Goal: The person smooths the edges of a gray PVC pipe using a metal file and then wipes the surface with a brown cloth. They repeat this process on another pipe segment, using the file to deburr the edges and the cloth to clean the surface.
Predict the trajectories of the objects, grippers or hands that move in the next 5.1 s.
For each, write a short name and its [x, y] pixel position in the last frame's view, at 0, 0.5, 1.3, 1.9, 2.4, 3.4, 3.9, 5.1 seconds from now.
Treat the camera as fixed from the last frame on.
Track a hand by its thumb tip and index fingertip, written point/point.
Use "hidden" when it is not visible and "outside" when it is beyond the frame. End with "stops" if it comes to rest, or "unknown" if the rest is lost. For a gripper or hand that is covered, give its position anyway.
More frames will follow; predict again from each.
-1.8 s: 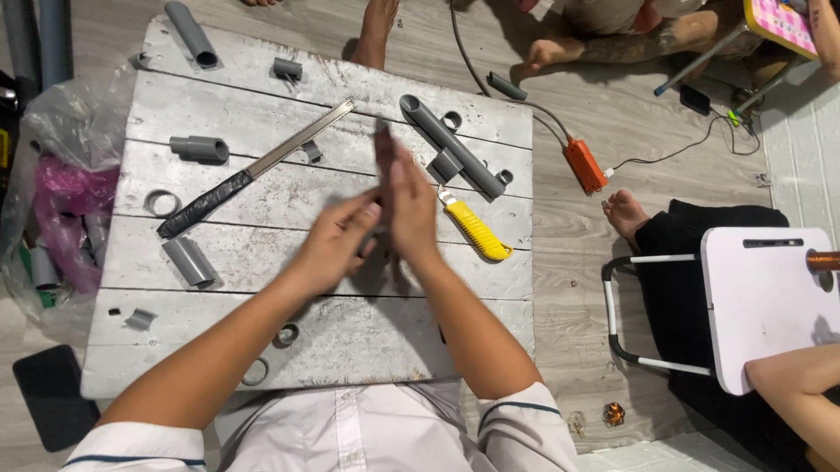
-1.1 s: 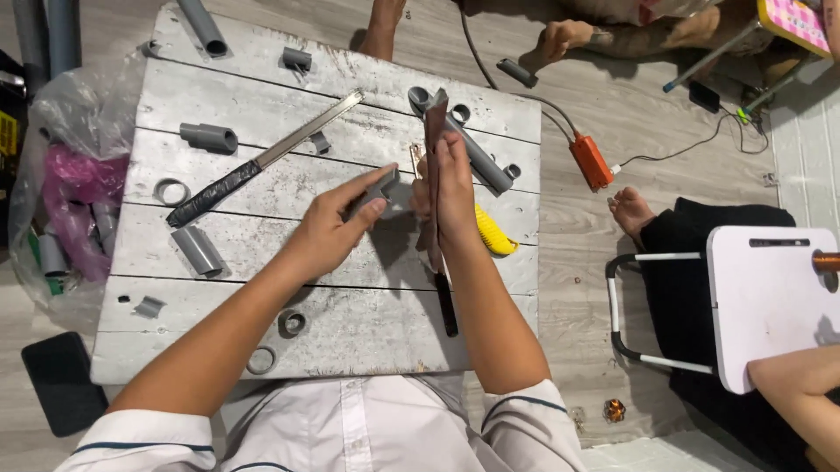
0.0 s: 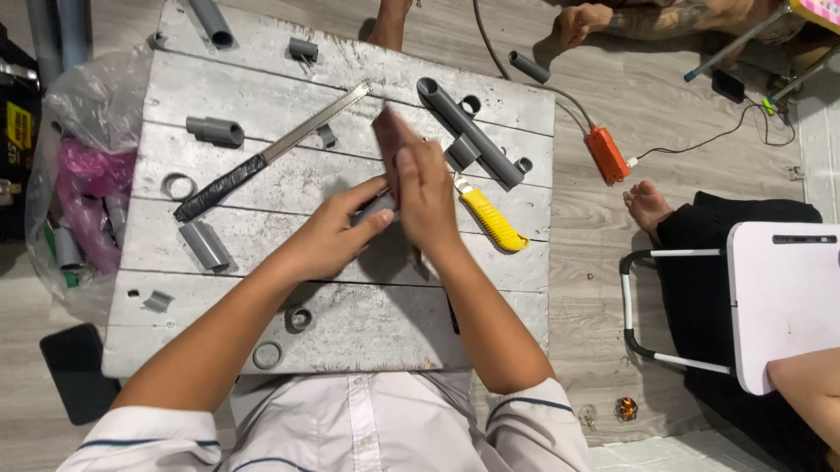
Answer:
gray PVC pipe with notched, slanted end: [371, 210] [373, 212] [382, 218] [389, 232] [398, 237] [357, 224] [349, 233] [362, 204]
folded brown sandpaper sheet: [394, 164] [386, 158] [387, 159] [395, 177] [402, 173] [378, 192] [381, 201] [443, 194]
left hand: [379, 217]/[388, 185] [378, 233]/[395, 188] [392, 242]/[402, 198] [399, 253]/[416, 210] [411, 261]/[424, 216] [370, 243]/[383, 198] [361, 249]/[379, 193] [373, 210]/[388, 167]
right hand: [406, 151]/[395, 118] [398, 163]/[383, 124] [397, 165]/[384, 132] [408, 180]/[393, 139] [417, 181]/[402, 144] [391, 191]/[376, 157] [390, 202]/[373, 167] [456, 165]/[455, 167]

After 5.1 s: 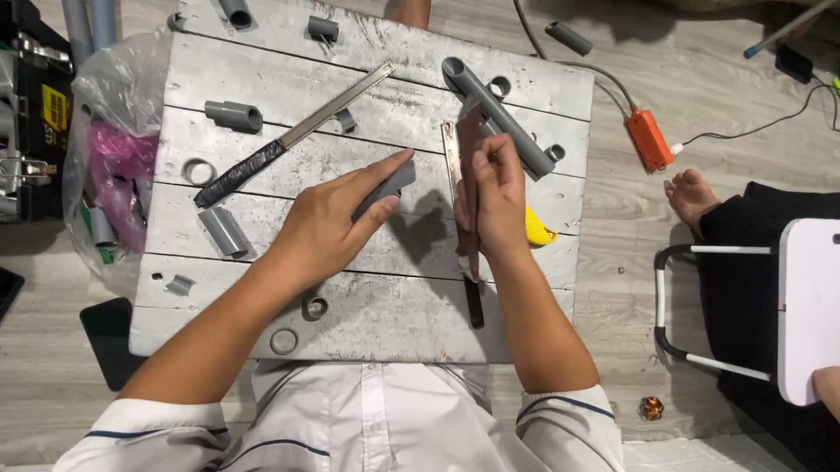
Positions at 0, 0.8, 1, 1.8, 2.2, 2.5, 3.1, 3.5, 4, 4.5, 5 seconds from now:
gray PVC pipe with notched, slanted end: [381, 193] [388, 222] [381, 221] [368, 223] [363, 216] [360, 240] [365, 231] [346, 229] [353, 245] [350, 249] [338, 221]
folded brown sandpaper sheet: [467, 184] [424, 150] [410, 151] [457, 150] [392, 188] [369, 171] [384, 159] [401, 152] [342, 207] [381, 182] [433, 168]
left hand: [392, 199]/[409, 154] [411, 222]/[415, 202] [398, 215]/[410, 204] [369, 205]/[403, 191] [372, 216]/[375, 175] [377, 233]/[378, 195] [377, 223]/[390, 192] [335, 199]/[370, 174] [349, 205]/[379, 214] [339, 217]/[374, 200] [358, 228]/[347, 174]
right hand: [483, 153]/[482, 155] [444, 141]/[432, 145] [427, 151]/[422, 154] [472, 115]/[465, 116] [407, 184]/[398, 170] [386, 174]/[361, 152] [401, 162]/[381, 135] [413, 164]/[398, 153] [359, 211]/[337, 172] [392, 186]/[363, 166] [443, 165]/[428, 149]

